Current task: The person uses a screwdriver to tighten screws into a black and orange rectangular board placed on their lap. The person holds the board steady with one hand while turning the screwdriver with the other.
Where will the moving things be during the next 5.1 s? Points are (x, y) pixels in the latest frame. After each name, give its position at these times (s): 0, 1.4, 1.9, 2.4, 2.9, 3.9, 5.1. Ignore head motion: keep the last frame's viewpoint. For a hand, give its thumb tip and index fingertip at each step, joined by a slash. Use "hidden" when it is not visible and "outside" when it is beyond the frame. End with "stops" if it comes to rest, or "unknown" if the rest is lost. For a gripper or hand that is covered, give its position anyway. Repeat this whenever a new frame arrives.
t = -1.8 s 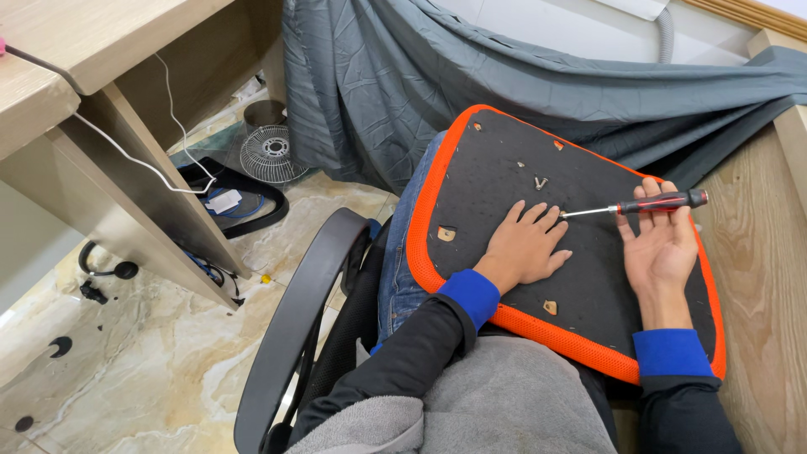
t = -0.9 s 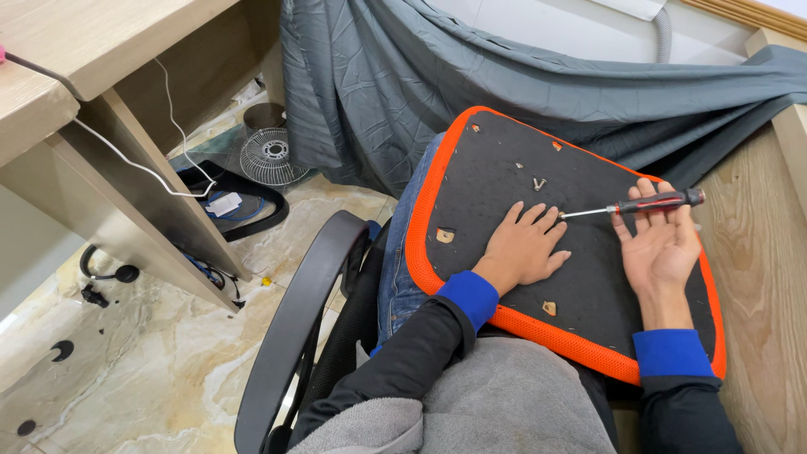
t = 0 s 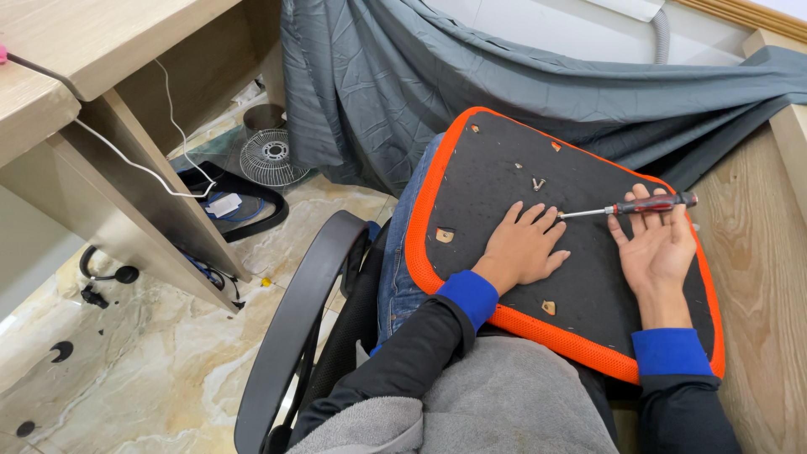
red and black screwdriver: (633, 206) (635, 210) (635, 212) (635, 208) (639, 209) (639, 218) (628, 225)
left hand: (565, 255)/(560, 222) (565, 255)/(560, 222) (566, 255)/(561, 222) (565, 256)/(562, 220) (575, 252)/(560, 203) (567, 259)/(563, 217) (561, 255)/(556, 212)
right hand: (682, 204)/(660, 193) (681, 210)/(656, 193) (675, 211)/(660, 199) (684, 214)/(666, 196) (686, 211)/(667, 192) (680, 217)/(664, 211) (675, 214)/(654, 213)

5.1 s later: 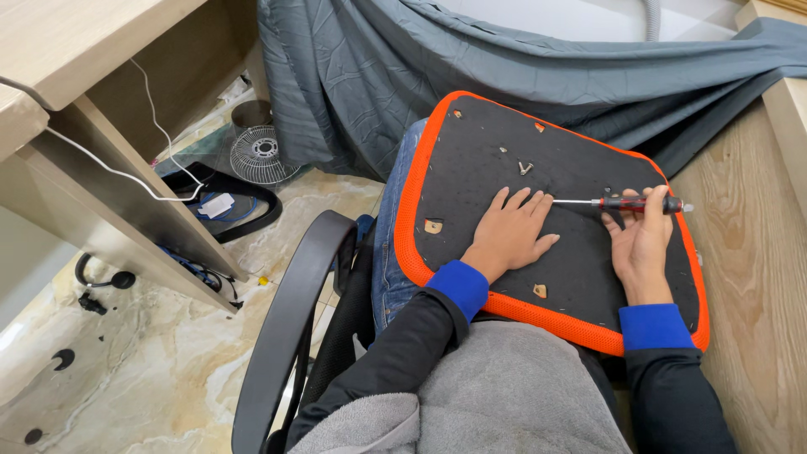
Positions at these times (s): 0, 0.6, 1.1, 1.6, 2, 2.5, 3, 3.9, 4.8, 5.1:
red and black screwdriver: (620, 203) (620, 195) (622, 196) (621, 191) (621, 192) (622, 194) (620, 200) (618, 203) (641, 200) (640, 206)
left hand: (554, 238)/(547, 194) (553, 237)/(546, 195) (552, 236)/(546, 203) (553, 237)/(546, 204) (553, 236)/(545, 204) (553, 237)/(546, 203) (553, 237)/(546, 205) (552, 236)/(546, 207) (552, 235)/(546, 194) (532, 220)/(518, 182)
right hand: (667, 189)/(646, 190) (665, 194)/(648, 181) (655, 194)/(653, 175) (661, 189)/(645, 175) (674, 190)/(648, 177) (673, 192)/(648, 176) (646, 196)/(652, 183) (646, 189)/(649, 188) (666, 193)/(668, 191) (673, 202)/(667, 197)

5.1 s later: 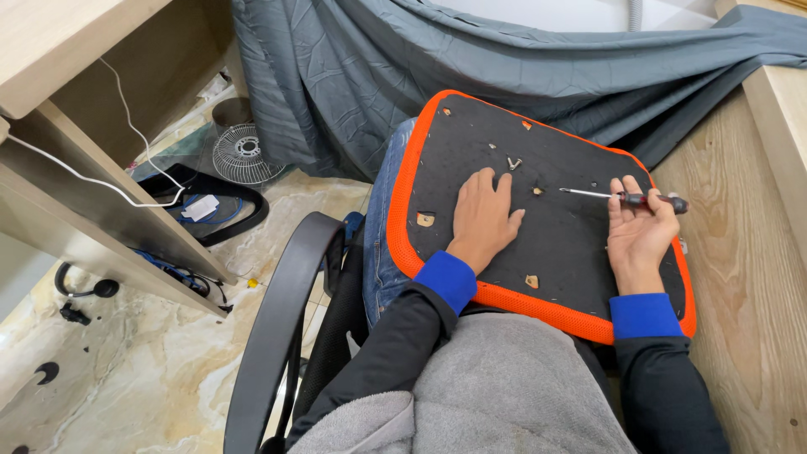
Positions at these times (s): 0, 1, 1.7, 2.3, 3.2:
red and black screwdriver: (627, 198) (620, 192) (708, 214) (687, 218) (688, 221)
left hand: (521, 214)/(507, 176) (486, 206)/(493, 199) (493, 208)/(495, 199) (492, 208)/(497, 198) (516, 229)/(505, 191)
right hand: (658, 194)/(652, 189) (616, 198)/(705, 188) (701, 229)/(795, 212) (683, 227)/(759, 205) (686, 220)/(758, 197)

